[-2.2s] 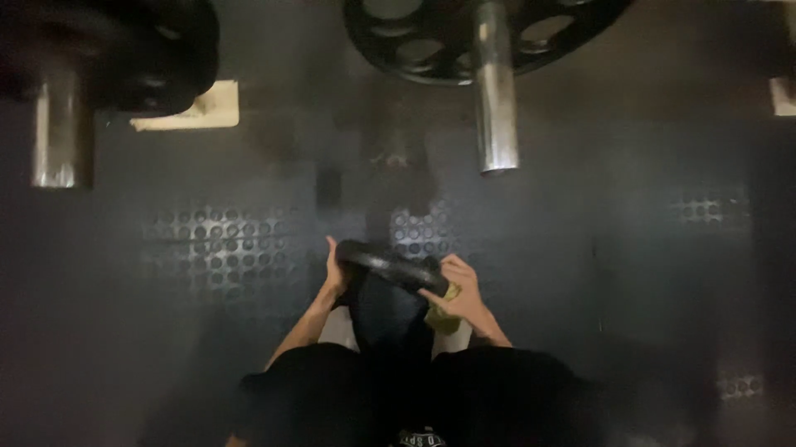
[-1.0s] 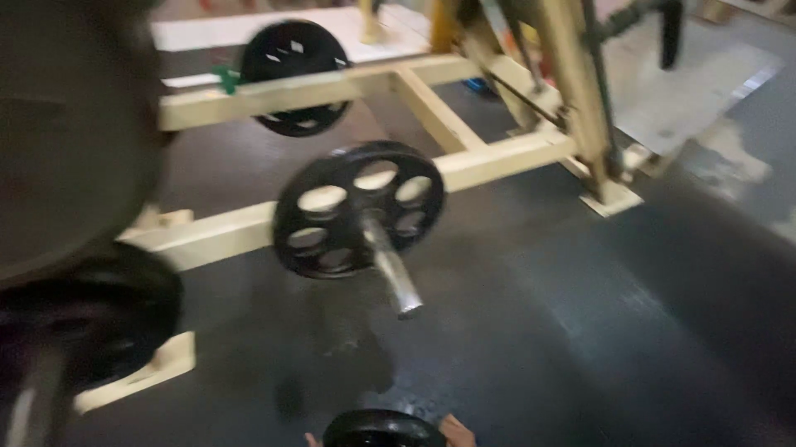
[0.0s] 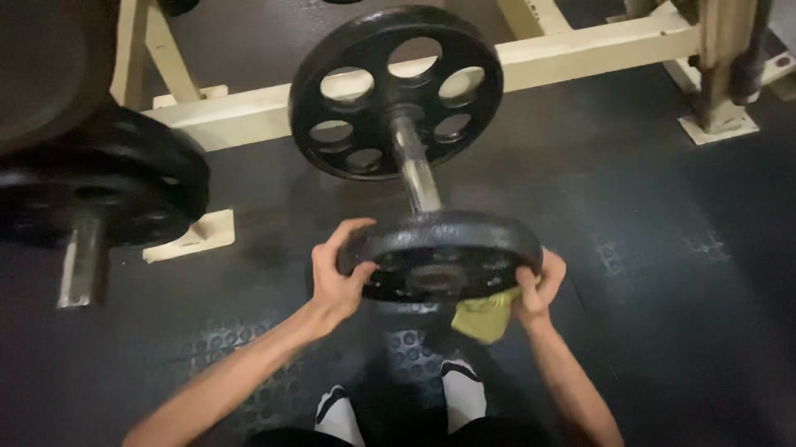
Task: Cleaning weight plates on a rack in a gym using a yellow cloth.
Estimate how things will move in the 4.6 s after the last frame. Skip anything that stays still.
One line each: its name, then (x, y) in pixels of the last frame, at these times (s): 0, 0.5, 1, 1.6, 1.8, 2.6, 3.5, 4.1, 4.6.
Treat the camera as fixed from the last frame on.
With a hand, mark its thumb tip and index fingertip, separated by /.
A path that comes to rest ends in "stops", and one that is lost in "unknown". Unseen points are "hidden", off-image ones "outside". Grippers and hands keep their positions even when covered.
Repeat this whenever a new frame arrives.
small black weight plate: (438, 261) (433, 238) (435, 207) (414, 138) (409, 123) (415, 128) stops
yellow cloth: (485, 315) (478, 284) (467, 240) (464, 173) (463, 160) (346, 53) (478, 82) (454, 181) (372, 177)
left hand: (374, 258)/(371, 227) (383, 233)/(368, 218) (401, 213)/(358, 164) (375, 133)/(306, 95) (374, 110)/(309, 70) (363, 112)/(343, 40) (370, 108)/(344, 29) (374, 109)/(349, 37) (373, 109)/(343, 41)
right hand: (521, 269)/(516, 254) (509, 238)/(513, 244) (503, 207)/(501, 188) (467, 139)/(505, 142) (460, 126)/(499, 129) (358, 23)/outside (497, 85)/(515, 60) (444, 160)/(439, 149) (383, 173)/(359, 171)

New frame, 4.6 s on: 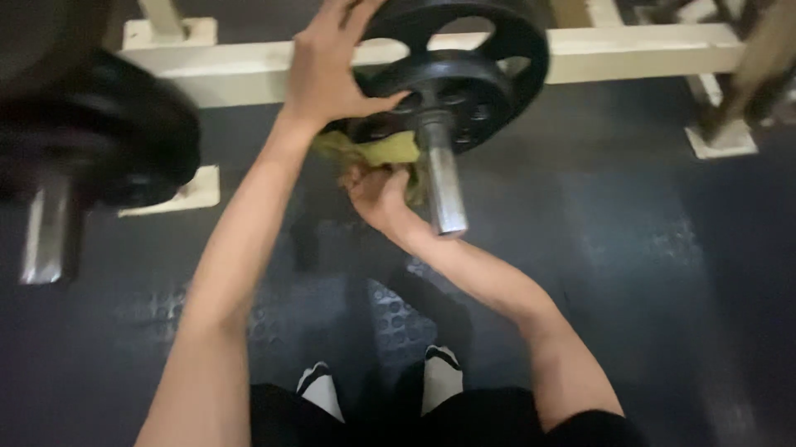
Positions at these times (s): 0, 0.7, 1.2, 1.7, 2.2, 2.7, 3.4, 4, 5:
yellow cloth: (376, 154) (306, 272) (271, 259) outside (42, 257) (58, 282) (40, 277) (39, 287) (12, 263)
left hand: (398, 86)/(381, 3) (332, 135)/(341, 66) outside unknown
right hand: (388, 152)/(363, 146) (315, 283)/(303, 271) (297, 261)/(275, 248) (85, 258)/outside (76, 235)/(5, 226) (106, 255)/(29, 257) (59, 267)/(10, 254) (81, 274)/(1, 257) (28, 280)/outside

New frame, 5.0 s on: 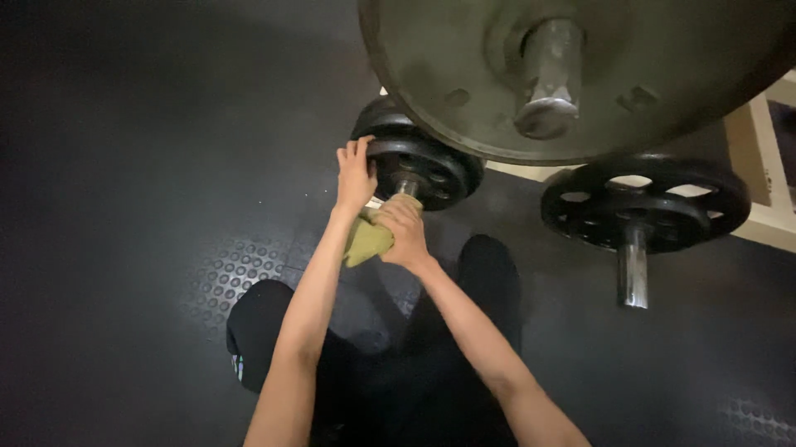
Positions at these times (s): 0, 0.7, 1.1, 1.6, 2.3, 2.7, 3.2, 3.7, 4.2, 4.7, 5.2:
yellow cloth: (372, 233) (415, 213) (411, 215) (406, 214) (422, 217) (389, 243) (390, 221) (461, 195) (463, 192) (468, 229) (419, 196)
small black weight plate: (414, 171) (414, 171) (414, 171) (414, 171) (414, 171) (414, 171) (414, 171) (410, 172) (412, 167) (403, 201) (392, 203)
left hand: (368, 166)/(370, 137) (375, 179)/(369, 140) (378, 171)/(373, 138) (378, 164)/(374, 138) (374, 162)/(372, 136) (375, 163)/(370, 138) (373, 158)/(371, 133) (377, 161)/(370, 136) (378, 160)/(375, 134) (365, 196)/(374, 169) (369, 196)/(375, 167)
right hand: (373, 245)/(370, 225) (422, 227)/(443, 204) (398, 193)/(396, 195) (399, 197)/(394, 196) (413, 215)/(433, 208) (388, 219)/(403, 217) (401, 190)/(389, 190) (446, 184)/(468, 164) (448, 187)/(466, 176) (439, 224)/(456, 200) (408, 172)/(427, 151)

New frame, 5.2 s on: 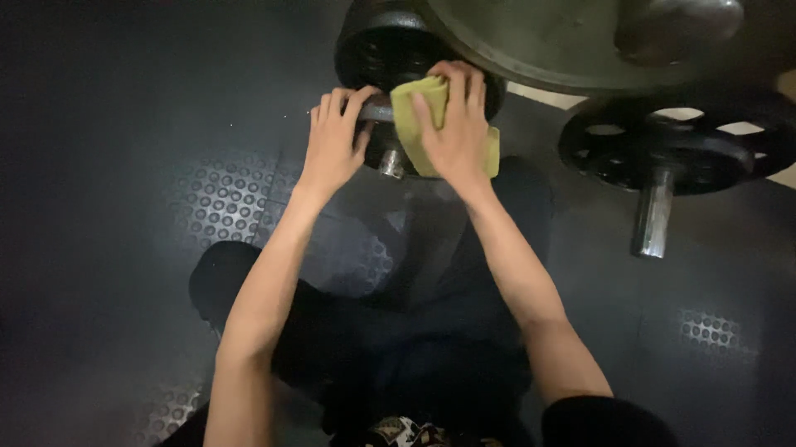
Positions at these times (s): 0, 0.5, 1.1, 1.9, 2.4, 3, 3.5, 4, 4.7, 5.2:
yellow cloth: (429, 127) (436, 130) (449, 147) (444, 157) (444, 163) (437, 163) (435, 153) (421, 156) (436, 139) (423, 133)
small black weight plate: (396, 137) (398, 133) (404, 136) (404, 136) (404, 136) (404, 136) (415, 138) (426, 141) (407, 139) (400, 135)
left hand: (366, 125)/(373, 86) (420, 164)/(397, 91) (423, 151)/(421, 131) (406, 124)/(404, 96) (418, 122)/(417, 100) (403, 117)/(410, 89) (390, 109)/(395, 84) (404, 107)/(401, 90) (409, 136)/(406, 93) (387, 119)/(401, 90)
right hand: (417, 94)/(443, 65) (427, 107)/(439, 85) (447, 156)/(465, 131) (488, 139)/(496, 130) (471, 146)/(479, 135) (471, 131)/(473, 111) (487, 140)/(494, 129) (429, 159)/(447, 102) (442, 136)/(459, 79) (410, 154)/(432, 102)

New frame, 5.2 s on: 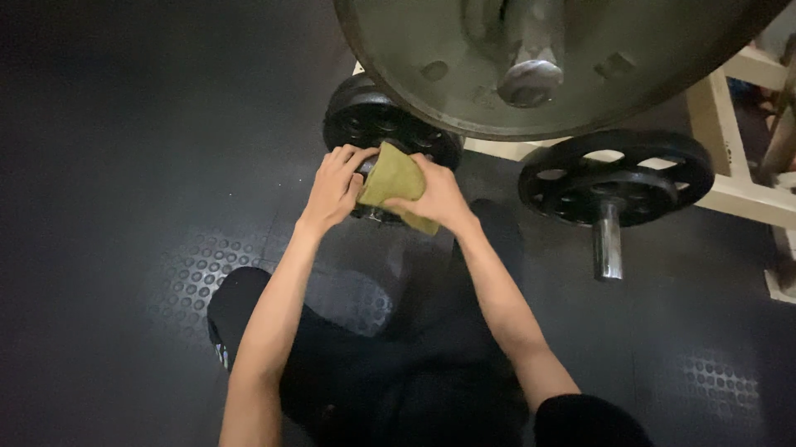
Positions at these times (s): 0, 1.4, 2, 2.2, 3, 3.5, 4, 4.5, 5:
yellow cloth: (397, 185) (425, 197) (411, 190) (414, 192) (416, 195) (385, 197) (394, 193) stops
small black weight plate: (377, 185) (375, 189) (371, 195) stops
left hand: (365, 173)/(375, 152) (352, 152)/(354, 155) (356, 153)/(376, 153) (359, 153)/(377, 152) (359, 150)/(371, 149) (353, 152)/(363, 151) (354, 151)/(366, 150) (360, 153)/(374, 149) (357, 151)/(377, 149)
right hand: (387, 203)/(402, 161) (413, 210)/(426, 181) (402, 205)/(398, 178) (406, 203)/(403, 174) (411, 199)/(415, 164) (369, 201)/(377, 160) (382, 193)/(382, 164) (398, 194)/(392, 159) (400, 195)/(395, 161)

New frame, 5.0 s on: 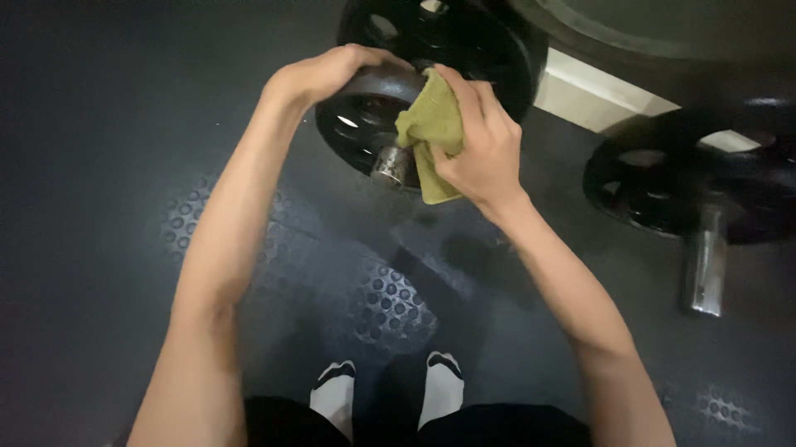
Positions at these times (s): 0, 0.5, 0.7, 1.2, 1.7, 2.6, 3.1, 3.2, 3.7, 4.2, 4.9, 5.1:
yellow cloth: (433, 130) (455, 153) (457, 153) (432, 134) (445, 141) (434, 137) (456, 148) (454, 148) (462, 161) (461, 161) (452, 190) (454, 184)
small black weight plate: (388, 129) (400, 135) (399, 133) (393, 137) (396, 134) (395, 135) (401, 128) (401, 127) (402, 131) (403, 134) (410, 135) (411, 132)
left hand: (381, 65)/(409, 70) (431, 57)/(452, 45) (439, 62)/(437, 58) (437, 66)/(435, 59) (436, 60)/(412, 81) (433, 61)/(425, 68) (434, 57)/(427, 62) (434, 58)/(427, 63) (436, 56)/(432, 63) (436, 55)/(428, 66) (441, 56)/(432, 62) (432, 56)/(429, 60)
right hand: (435, 135)/(442, 71) (438, 156)/(475, 96) (450, 153)/(468, 110) (432, 139)/(455, 75) (427, 149)/(466, 81) (437, 128)/(448, 78) (445, 150)/(470, 95) (441, 153)/(475, 97) (452, 156)/(466, 113) (447, 156)/(468, 113) (438, 189)/(481, 151) (445, 188)/(480, 146)

